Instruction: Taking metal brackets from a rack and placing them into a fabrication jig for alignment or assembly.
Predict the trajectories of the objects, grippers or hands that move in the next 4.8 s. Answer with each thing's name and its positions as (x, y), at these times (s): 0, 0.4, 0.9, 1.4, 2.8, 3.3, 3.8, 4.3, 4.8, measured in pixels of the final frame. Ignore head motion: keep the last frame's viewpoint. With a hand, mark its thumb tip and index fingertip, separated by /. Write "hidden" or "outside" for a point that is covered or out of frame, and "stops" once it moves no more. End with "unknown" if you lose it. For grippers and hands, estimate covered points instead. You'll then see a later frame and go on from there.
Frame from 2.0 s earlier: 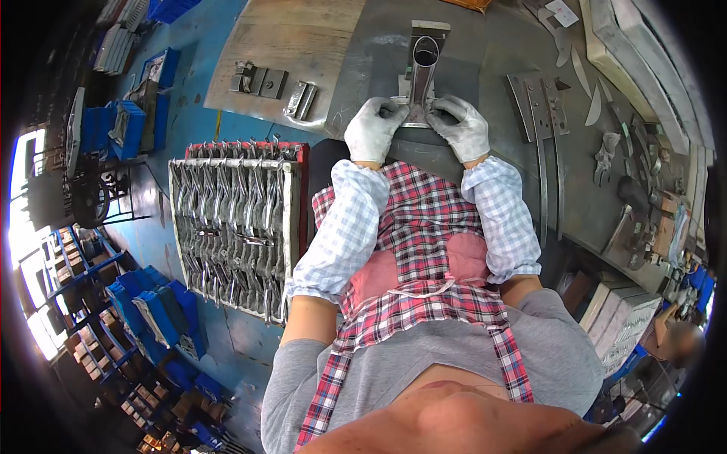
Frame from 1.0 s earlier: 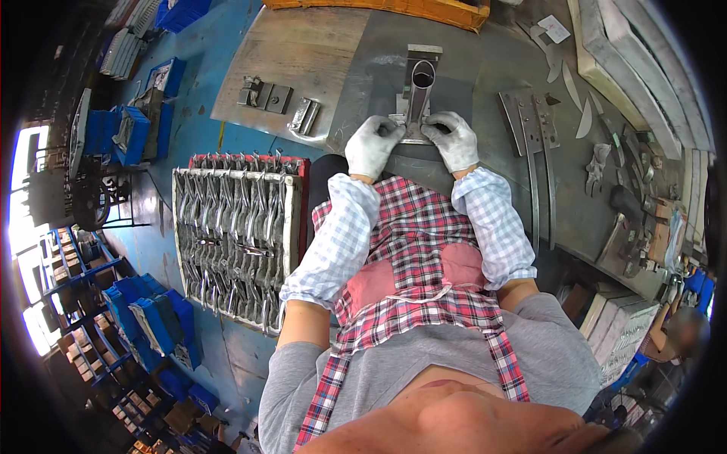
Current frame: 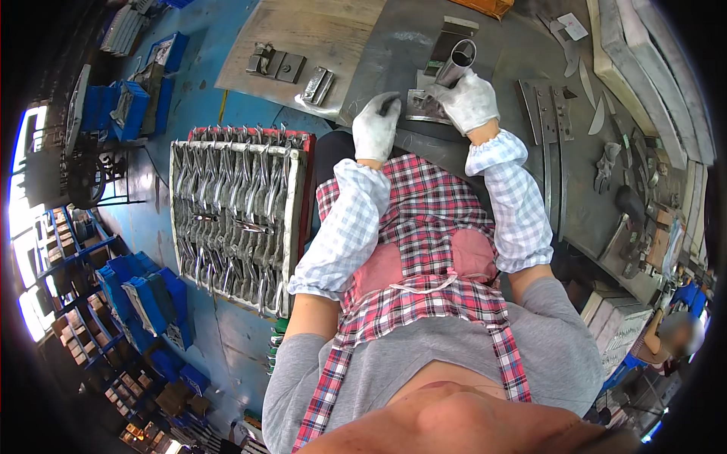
chrome tubular bracket: (451, 73) (438, 72) (436, 75) (435, 81) hidden hidden hidden hidden hidden
chrome tubular bracket: hidden hidden hidden hidden (463, 74) (450, 67) (437, 78) (431, 75) (233, 257)
left hand: (396, 103)/(392, 96) (420, 103)/(407, 96) (419, 107)/(406, 101) (416, 109)/(403, 98) (415, 165)/(421, 153) (407, 98)/(403, 89) (421, 104)/(407, 103) (410, 104)/(395, 99) (240, 252)/(229, 246)
right hand: (435, 91)/(440, 86) (451, 106)/(451, 93) (443, 115)/(449, 104) (428, 106)/(432, 87) (438, 86)/(447, 81) (431, 83)/(441, 66) (443, 114)/(449, 103) (435, 97)/(432, 82) (362, 153)/(344, 143)

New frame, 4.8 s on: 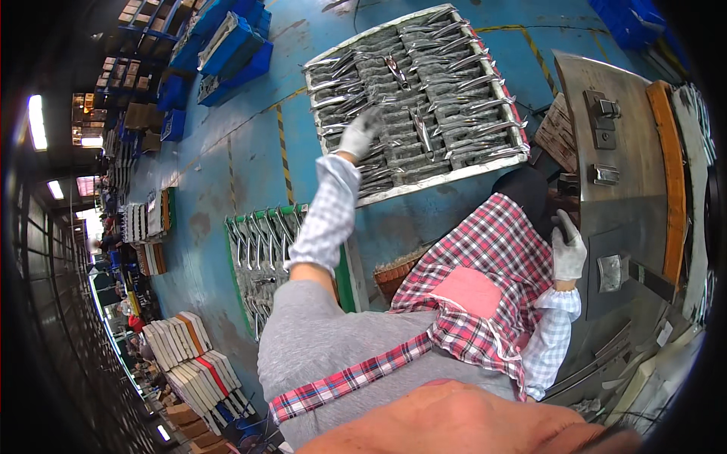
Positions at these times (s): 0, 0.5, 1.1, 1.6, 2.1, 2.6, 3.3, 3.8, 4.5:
chrome tubular bracket: hidden hidden (316, 135) (470, 145) (627, 275) (617, 261) (610, 239) (338, 131) hidden
left hand: (383, 127)/(381, 111) (347, 156)/(344, 151) (328, 121)/(329, 116) (451, 182)/(441, 177) (571, 255)/(572, 248) (595, 258)/(594, 244) (593, 247)/(592, 230) (337, 131)/(336, 125) (500, 228)/(516, 237)
right hand: (556, 230)/(559, 210) (546, 246)/(548, 230) (531, 249)/(532, 234) (536, 235)/(531, 220) (611, 266)/(615, 260) (593, 277)/(601, 277) (586, 242)/(594, 238) (536, 235)/(542, 224) (537, 224)/(532, 212)

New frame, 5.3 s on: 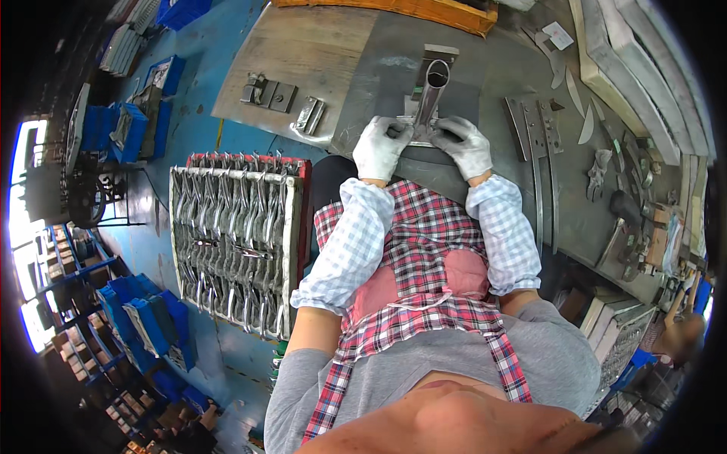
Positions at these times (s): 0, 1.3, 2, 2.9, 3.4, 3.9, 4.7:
chrome tubular bracket: (429, 100) (217, 275) hidden hidden hidden hidden hidden
chrome tubular bracket: hidden hidden (225, 283) (342, 217) (441, 101) (421, 104) (346, 161)
left hand: (411, 131)/(398, 129) (225, 276)/(219, 269) (232, 279)/(230, 276) (342, 250)/(347, 238) (397, 183)/(397, 171) (402, 134)/(392, 129) (339, 185)/(329, 170)
right hand: (437, 136)/(441, 123) (364, 178)/(352, 176) (377, 195)/(370, 190) (344, 201)/(335, 198) (423, 118)/(425, 106) (428, 143)/(433, 130) (364, 181)/(359, 169)

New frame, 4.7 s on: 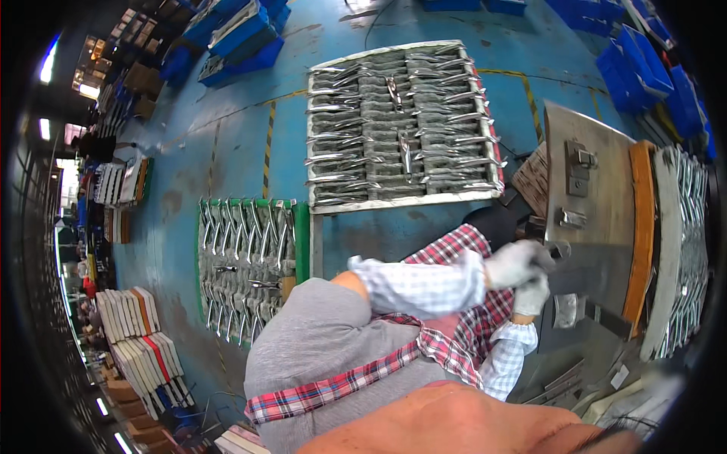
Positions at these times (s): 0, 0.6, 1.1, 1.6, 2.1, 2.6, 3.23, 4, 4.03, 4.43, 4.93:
chrome tubular bracket: hidden hidden (361, 116) (584, 322) (584, 305) (582, 304) (583, 305) (578, 297) (578, 298) (574, 296) (581, 302)
left hand: (538, 266)/(542, 250) (334, 116)/(332, 110) (343, 125)/(343, 121) (517, 300)/(521, 293) (558, 292)/(561, 282) (557, 282)/(557, 275) (556, 276)/(557, 270) (556, 292)/(554, 282) stops
right hand: (523, 271)/(530, 263) (507, 299)/(513, 290) (493, 275)/(499, 267) (569, 309)/(575, 308) (572, 296)/(578, 301) (570, 292)/(576, 300) (573, 294)/(576, 301) (551, 311)/(561, 311) (551, 310)/(561, 312) (554, 310)/(560, 310) (553, 312)/(565, 313)

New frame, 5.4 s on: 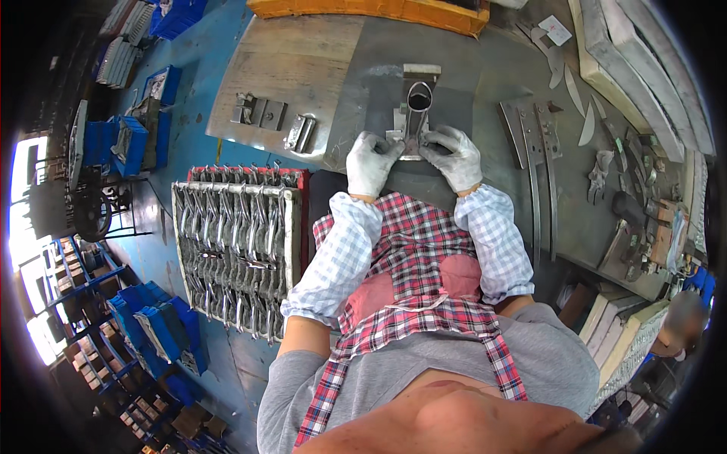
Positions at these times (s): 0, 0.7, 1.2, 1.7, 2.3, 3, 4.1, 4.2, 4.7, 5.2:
chrome tubular bracket: (416, 117) (376, 192) (329, 167) (326, 168) (397, 214) (425, 110) (422, 113) (425, 110) (364, 169) hidden
left hand: (400, 147)/(385, 149) (364, 169)/(379, 167) (325, 170)/(336, 160) (318, 174)/(338, 180) (388, 185)/(405, 201) (388, 135)/(382, 127) (406, 143)/(391, 142) (408, 142)/(393, 141) (366, 193)/(360, 165) (220, 276)/(215, 270)
right hand: (425, 151)/(431, 139) (391, 161)/(373, 160) (317, 150)/(319, 149) (317, 155)/(321, 150) (404, 191)/(394, 178) (411, 126)/(424, 111) (429, 147)/(433, 138) (431, 145)/(434, 139) (362, 184)/(348, 181) (369, 196)/(359, 194)

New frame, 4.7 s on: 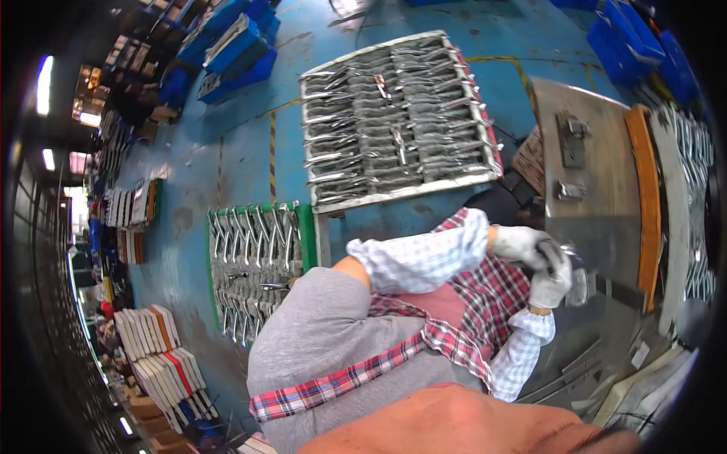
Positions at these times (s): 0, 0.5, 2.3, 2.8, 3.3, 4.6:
chrome tubular bracket: hidden hidden (542, 329) (580, 349) (588, 338) (588, 338)
chrome tubular bracket: hidden hidden hidden hidden (529, 277) (598, 274)
left hand: (540, 265)/(550, 247) (346, 110)/(348, 101) (346, 112)/(351, 107) (314, 86)/(315, 88) (522, 286)/(528, 278) (574, 271)/(573, 254)
right hand: (545, 258)/(547, 247) (519, 258)/(518, 248) (546, 325)/(544, 317) (570, 345)/(576, 352) (556, 313)/(573, 299) (578, 295)/(584, 290)

